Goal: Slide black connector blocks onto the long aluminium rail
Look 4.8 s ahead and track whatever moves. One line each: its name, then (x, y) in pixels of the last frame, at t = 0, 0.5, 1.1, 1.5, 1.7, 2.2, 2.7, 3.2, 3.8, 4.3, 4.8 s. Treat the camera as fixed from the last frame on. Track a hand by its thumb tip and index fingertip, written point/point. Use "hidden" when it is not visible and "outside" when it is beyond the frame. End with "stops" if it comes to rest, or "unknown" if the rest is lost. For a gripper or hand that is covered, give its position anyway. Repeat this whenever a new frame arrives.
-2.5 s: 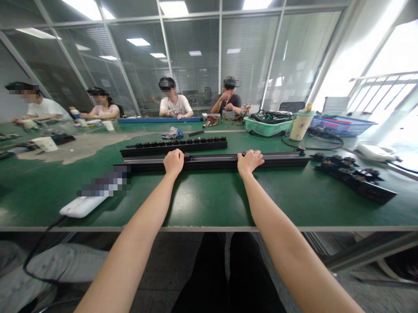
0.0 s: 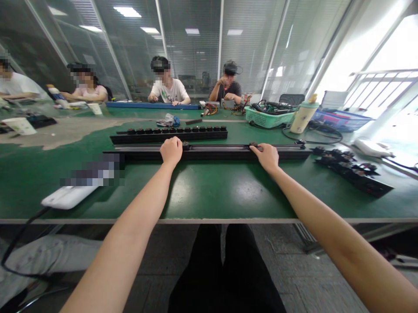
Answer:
black connector block: (255, 146) (254, 146) (256, 146) (258, 146) (258, 145) (259, 146) (261, 146) (261, 146) (262, 146) stops
right hand: (252, 146)/(256, 148) (252, 146)/(254, 151) (255, 146)/(257, 152) (256, 146)/(258, 152) (256, 146)/(258, 151) (256, 146)/(259, 147) (259, 146)/(261, 147) stops

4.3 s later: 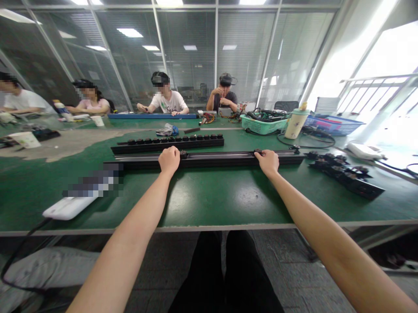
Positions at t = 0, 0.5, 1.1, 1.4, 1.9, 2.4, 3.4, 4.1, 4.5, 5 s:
black connector block: (258, 152) (260, 152) (261, 152) (263, 151) (265, 151) (268, 152) (270, 152) (272, 152) stops
right hand: (256, 153)/(259, 154) (257, 153)/(260, 154) (259, 153)/(262, 155) (260, 153)/(264, 156) (263, 153)/(266, 156) (265, 153)/(268, 156) (268, 153)/(270, 156) (269, 153)/(272, 156) stops

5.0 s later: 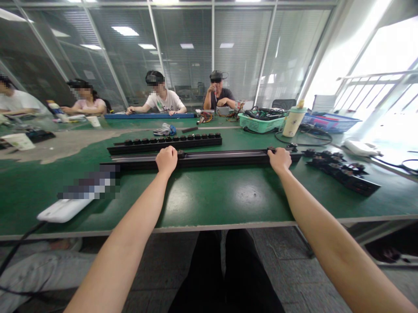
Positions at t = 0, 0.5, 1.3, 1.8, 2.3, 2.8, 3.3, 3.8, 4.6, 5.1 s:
black connector block: (272, 150) (273, 150) (275, 151) (276, 150) (278, 150) (279, 151) (280, 150) (282, 150) stops
right hand: (269, 152)/(272, 154) (271, 151)/(275, 154) (273, 151)/(276, 154) (274, 151)/(277, 154) (276, 151)/(279, 154) (277, 151)/(281, 154) (279, 151)/(283, 154) (281, 151)/(284, 154) (281, 152)/(292, 154) (280, 151)/(289, 151)

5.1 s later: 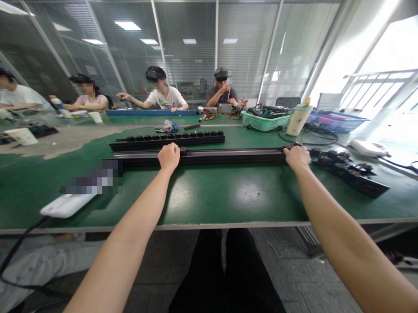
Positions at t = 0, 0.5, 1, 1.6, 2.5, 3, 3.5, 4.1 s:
black connector block: (289, 148) (290, 148) (291, 149) (291, 149) (293, 148) (297, 147) stops

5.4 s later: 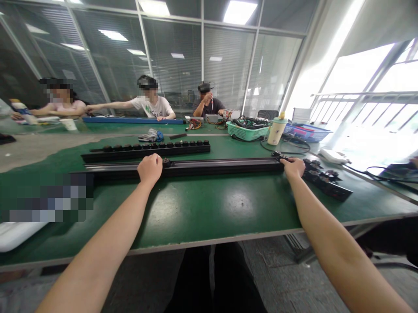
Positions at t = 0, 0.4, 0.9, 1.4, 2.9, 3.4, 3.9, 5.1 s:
right hand: (281, 160)/(286, 159) (280, 160)/(287, 158) (282, 160)/(288, 158) (280, 161)/(284, 161) (302, 167)/(309, 163) unknown

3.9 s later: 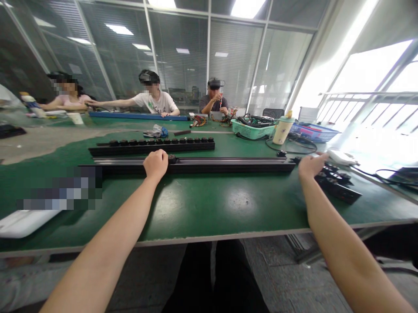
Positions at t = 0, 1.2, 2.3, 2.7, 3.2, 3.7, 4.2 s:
black connector block: (172, 158) (172, 159) (173, 160) (175, 161) (176, 160) (178, 160) (180, 161)
right hand: (313, 157)/(316, 151) (170, 160)/(171, 158) (172, 162)/(175, 161) (173, 162)/(176, 161) (175, 161)/(178, 161) stops

